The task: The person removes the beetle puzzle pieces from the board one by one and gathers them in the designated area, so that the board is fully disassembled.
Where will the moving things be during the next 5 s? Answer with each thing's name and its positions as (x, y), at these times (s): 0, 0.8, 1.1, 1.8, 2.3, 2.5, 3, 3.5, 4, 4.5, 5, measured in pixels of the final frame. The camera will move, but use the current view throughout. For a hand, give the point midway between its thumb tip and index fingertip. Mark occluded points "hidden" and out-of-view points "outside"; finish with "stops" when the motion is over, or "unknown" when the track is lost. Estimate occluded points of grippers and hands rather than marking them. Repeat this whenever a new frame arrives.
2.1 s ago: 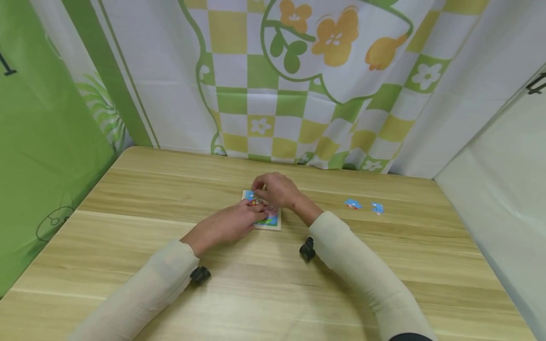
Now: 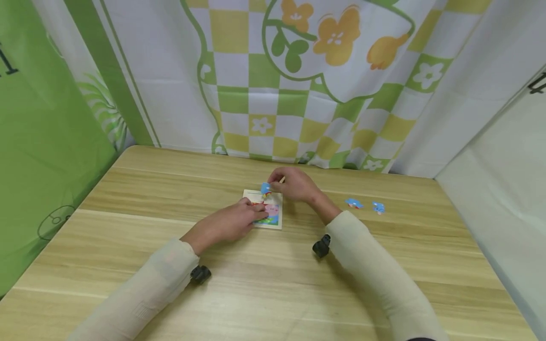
blue puzzle piece with yellow-red tab: (265, 189) (307, 190) (319, 192) (325, 196) stops
right hand: (274, 184) (315, 184) (326, 186) (333, 190) (330, 191) (331, 191) (317, 194) (291, 203) (279, 208) stops

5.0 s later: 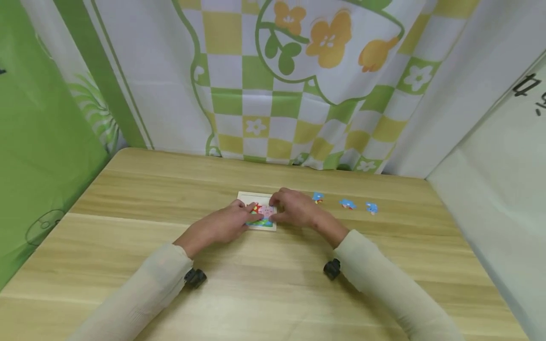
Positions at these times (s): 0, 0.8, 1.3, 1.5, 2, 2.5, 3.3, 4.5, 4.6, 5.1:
right hand: (274, 212) (276, 204) (275, 204) (276, 205) (276, 205) (275, 209) (276, 205) (275, 204) (274, 202) (279, 201)

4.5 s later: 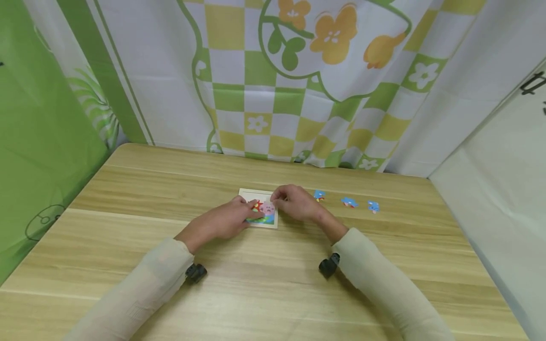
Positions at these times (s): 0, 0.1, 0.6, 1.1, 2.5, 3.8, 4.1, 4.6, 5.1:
pink puzzle piece: (268, 207) (268, 207) (270, 205) (293, 206) (369, 220) (373, 227) (373, 227) hidden hidden
right hand: (276, 201) (275, 200) (281, 199) (301, 202) (376, 216) (379, 222) (376, 220) (354, 212) (312, 205)

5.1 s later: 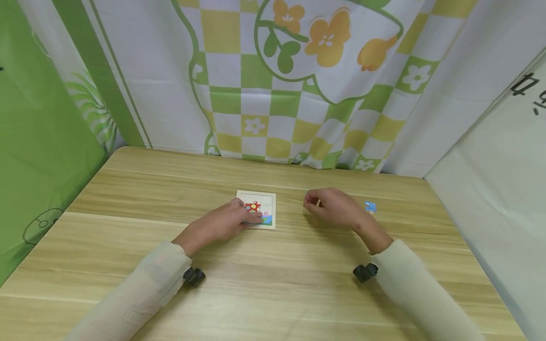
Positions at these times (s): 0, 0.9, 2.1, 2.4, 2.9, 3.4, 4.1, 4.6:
red and green puzzle piece: (255, 207) (255, 207) (255, 207) (255, 207) (254, 207) (253, 207) (254, 205) (267, 201)
right hand: (309, 206) (269, 200) (263, 203) (263, 203) (261, 203) (261, 198) (262, 195) (275, 191)

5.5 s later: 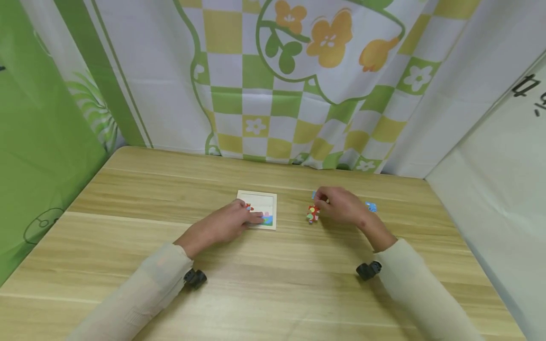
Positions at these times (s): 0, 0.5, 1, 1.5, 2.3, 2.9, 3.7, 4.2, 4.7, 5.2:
red and green puzzle piece: (312, 213) (339, 220) (348, 223) stops
right hand: (319, 202) (342, 208) (350, 213) (350, 213) (341, 213) (307, 205) (267, 203) (258, 202) stops

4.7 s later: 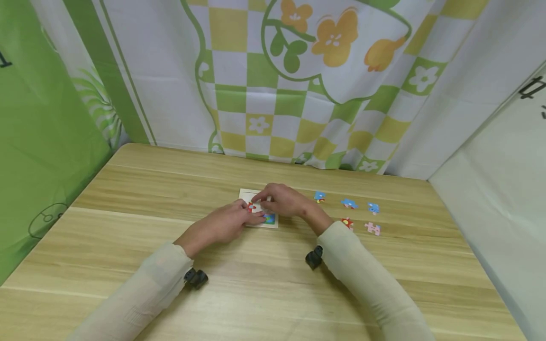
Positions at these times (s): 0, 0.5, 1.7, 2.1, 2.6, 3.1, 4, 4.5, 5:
blue and red puzzle piece: (250, 207) (250, 207) (250, 207) (251, 206) (252, 199) (265, 198) (303, 209) (313, 215) (313, 217)
right hand: (260, 202) (259, 202) (257, 201) (257, 201) (260, 194) (275, 193) (313, 206) (322, 211) (323, 213)

